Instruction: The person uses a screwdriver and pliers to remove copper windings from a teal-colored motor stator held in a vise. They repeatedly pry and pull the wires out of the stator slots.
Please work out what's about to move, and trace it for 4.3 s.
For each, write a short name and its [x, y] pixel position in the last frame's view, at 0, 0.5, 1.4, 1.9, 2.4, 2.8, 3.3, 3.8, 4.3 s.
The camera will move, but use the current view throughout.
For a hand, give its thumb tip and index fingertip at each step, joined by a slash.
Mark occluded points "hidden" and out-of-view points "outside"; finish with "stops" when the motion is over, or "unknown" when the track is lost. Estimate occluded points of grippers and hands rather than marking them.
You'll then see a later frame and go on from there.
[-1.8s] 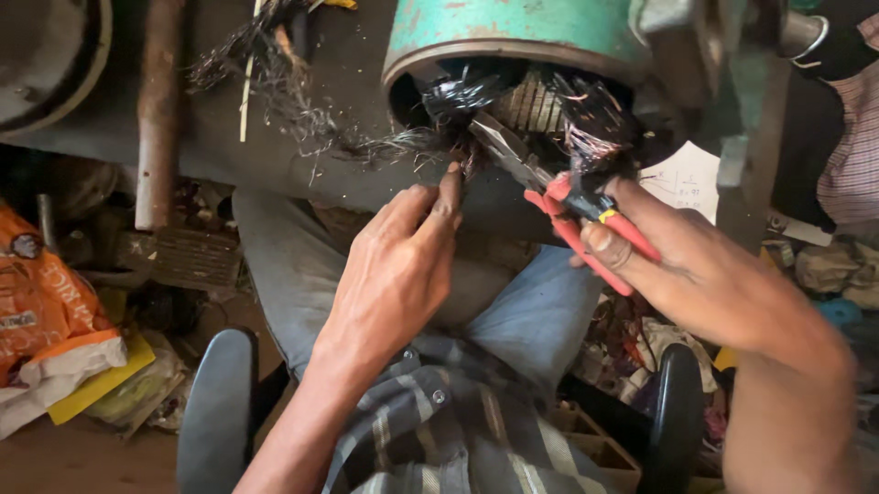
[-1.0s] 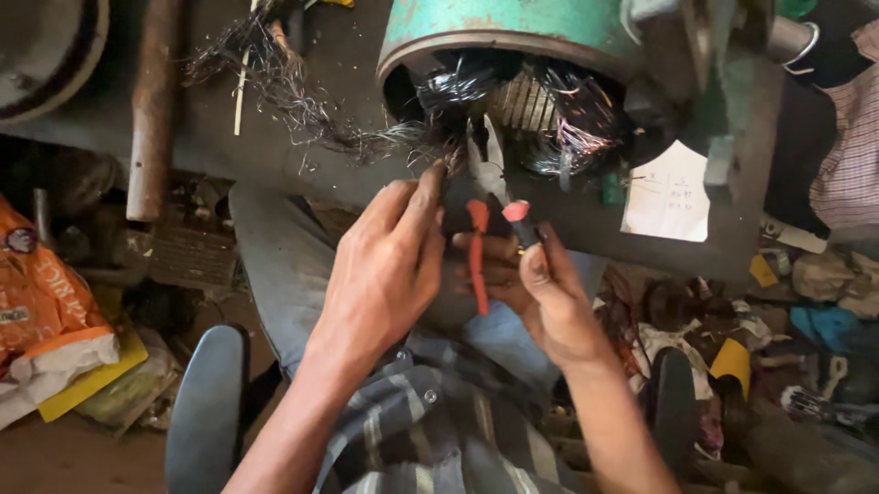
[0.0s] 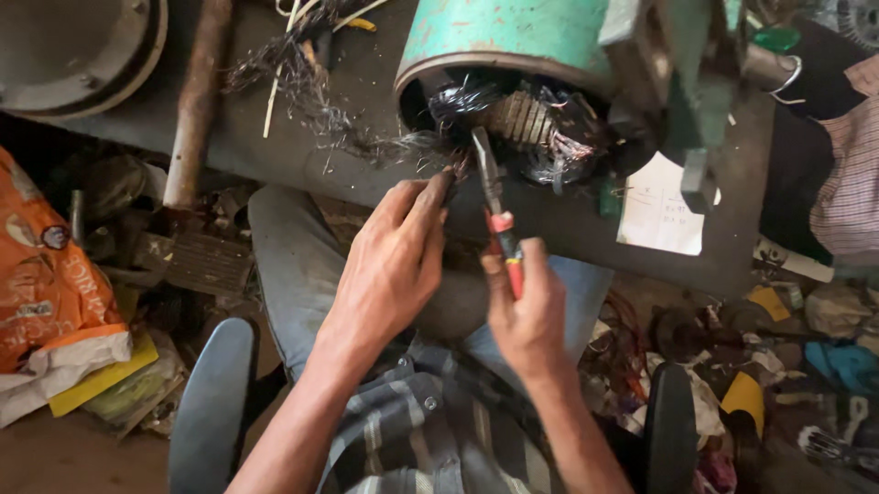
red-handled pliers: [499, 217] [507, 212] [504, 218] [498, 224] [516, 218] [514, 217] [519, 214] [522, 215] [525, 210]
left hand: [437, 222]/[444, 169] [439, 220]/[439, 173] [461, 212]/[457, 156] [486, 209]/[464, 139] [478, 209]/[464, 148] [464, 210]/[465, 153] [460, 205]/[465, 149] [461, 205]/[466, 150] [470, 210]/[471, 152]
right hand: [484, 256]/[498, 248] [517, 257]/[513, 241] [553, 255]/[512, 220] [540, 263]/[499, 226] [572, 247]/[521, 219] [575, 238]/[516, 218] [566, 220]/[520, 235] [560, 245]/[522, 212] [510, 253]/[528, 224]

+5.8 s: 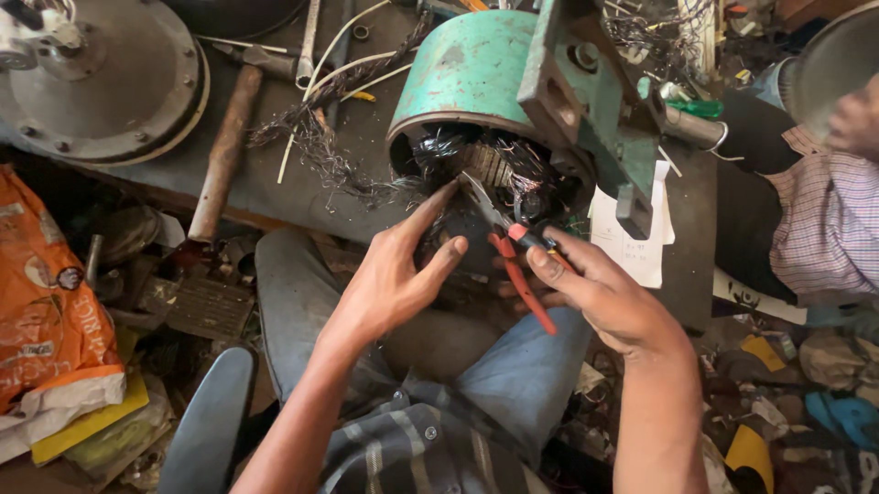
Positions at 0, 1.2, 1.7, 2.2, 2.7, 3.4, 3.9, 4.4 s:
red-handled pliers: [510, 237] [482, 279] [464, 253] [474, 251] [487, 260] [544, 303] [567, 289] [614, 246]
teal motor stator: [511, 117] [541, 96] [535, 95] [517, 91] [521, 104] [523, 105] [504, 104] [490, 104]
bundle of copper wire: hidden [380, 305] [363, 305] [356, 298] [362, 321] [321, 255] [326, 267] [300, 252]
left hand: [463, 243]/[447, 178] [472, 172]/[450, 175] [465, 171]/[436, 177] [451, 159]/[429, 159] [462, 170]/[442, 169] [445, 164]/[434, 140] [445, 130]/[432, 119] [448, 161]/[422, 159]
right hand: [535, 252]/[506, 237] [480, 269]/[473, 261] [459, 247]/[460, 246] [466, 248]/[468, 246] [479, 255]/[477, 250] [562, 315]/[527, 295] [596, 295]/[555, 271] [628, 271]/[604, 248]

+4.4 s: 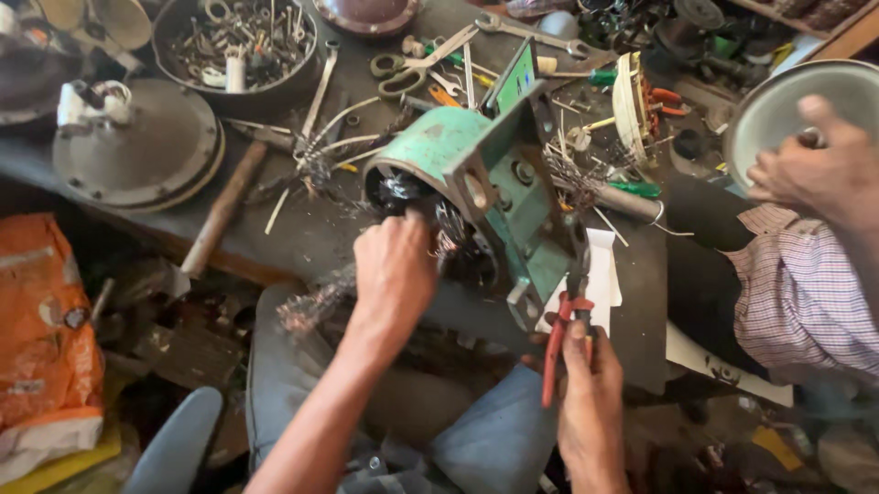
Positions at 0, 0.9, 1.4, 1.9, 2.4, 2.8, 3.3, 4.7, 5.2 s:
red-handled pliers: [570, 310] [598, 257] [598, 236] [593, 185] [553, 340] [458, 316] [449, 281] [444, 274] [445, 271]
teal motor stator: [464, 199] [475, 197] [474, 198] [449, 185] [467, 183] [466, 176] stops
bundle of copper wire: [316, 303] [351, 337] [371, 357] [392, 353] [386, 345] [388, 337] [386, 333] [386, 332] [388, 324]
left hand: [435, 239]/[415, 237] [442, 235]/[424, 240] [434, 232]/[425, 247] [423, 242]/[418, 255] [423, 236]/[419, 243] [420, 228]/[424, 226] stops
right hand: [579, 330]/[565, 312] [554, 263]/[581, 236] [560, 252]/[589, 226] [562, 216]/[576, 209] [539, 363]/[548, 342] [477, 333]/[456, 323] [480, 274]/[448, 270] [475, 273]/[444, 267] [457, 277]/[438, 278]

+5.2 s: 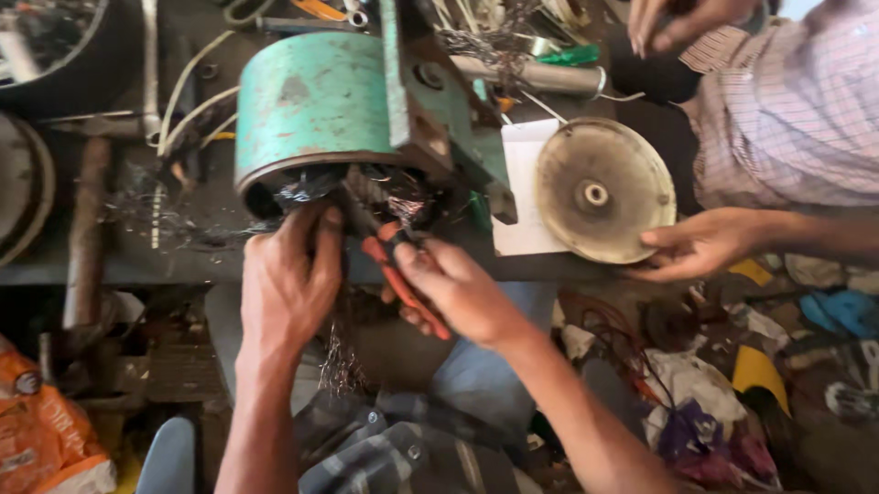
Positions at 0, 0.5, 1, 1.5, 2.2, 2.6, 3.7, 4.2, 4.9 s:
red-handled pliers: [386, 246] [381, 250] [385, 237] [390, 250] [374, 242] stops
bundle of copper wire: [339, 350] [340, 349] [338, 353] [340, 350] [333, 338] [336, 345] [333, 332] [329, 329] [326, 336]
right hand: [401, 252]/[382, 252] [411, 248]/[381, 253] [392, 268]/[389, 250] [417, 249]/[388, 244] [401, 241]/[369, 243] [365, 276]/[376, 247] [368, 278]/[376, 246] [409, 245]/[377, 242] [372, 267]/[386, 255]

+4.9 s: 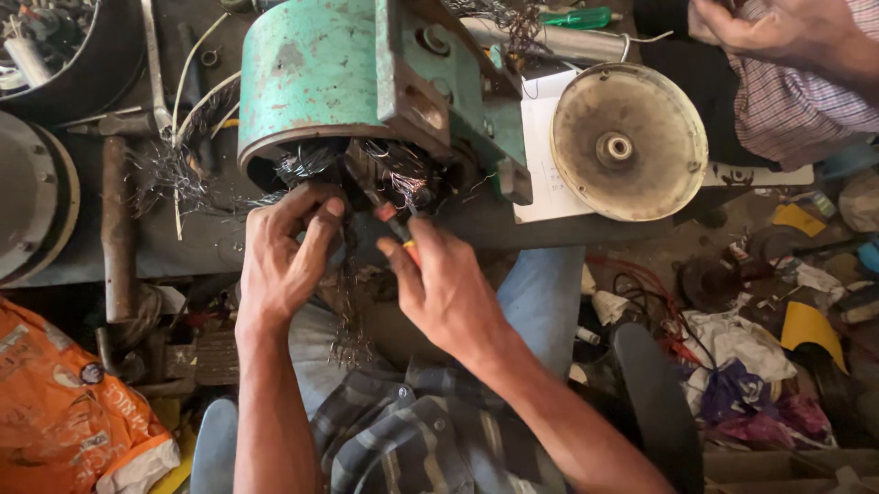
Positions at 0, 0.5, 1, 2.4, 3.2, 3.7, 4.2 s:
red-handled pliers: [386, 214] [381, 220] [375, 212] [379, 211] [422, 63] [230, 54] [56, 46]
teal motor stator: [364, 93] [364, 93] [364, 93] [364, 93] [327, 98] [343, 74] [356, 54]
bundle of copper wire: [347, 313] [343, 309] [343, 310] [345, 310] [329, 306] [341, 310] [344, 303]
left hand: [334, 204]/[337, 200] [328, 197]/[330, 195] [329, 201]/[332, 199] [336, 202]/[336, 198] [310, 189]/[323, 204] [313, 177]/[318, 175] [322, 169]/[288, 144]
right hand: [386, 242]/[400, 230] [400, 224]/[376, 221] [399, 207]/[371, 218] [372, 255]/[386, 221] [363, 34]/[403, 38] unknown

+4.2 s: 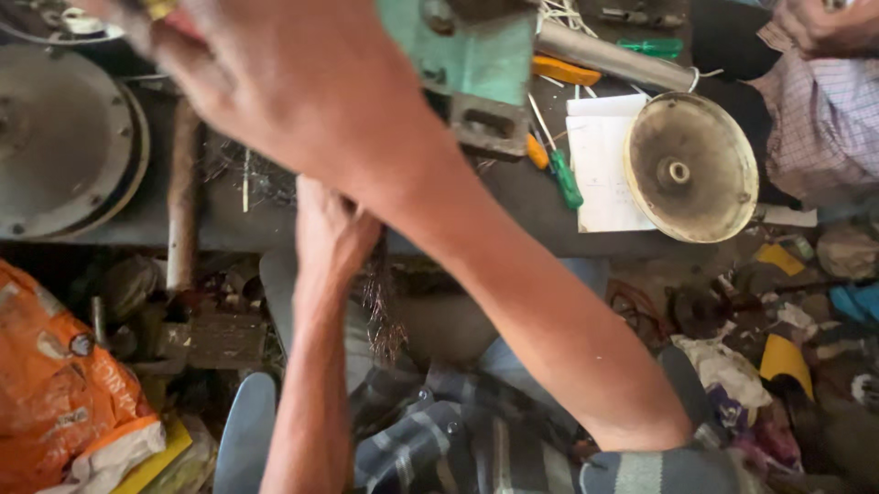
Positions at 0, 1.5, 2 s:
red-handled pliers: [172, 16] hidden [138, 122]
teal motor stator: [426, 62] hidden [436, 88]
bundle of copper wire: [380, 302] [404, 324] [393, 354]
left hand: [378, 168]/[347, 139] [356, 178]/[367, 165] [381, 196]/[393, 180]

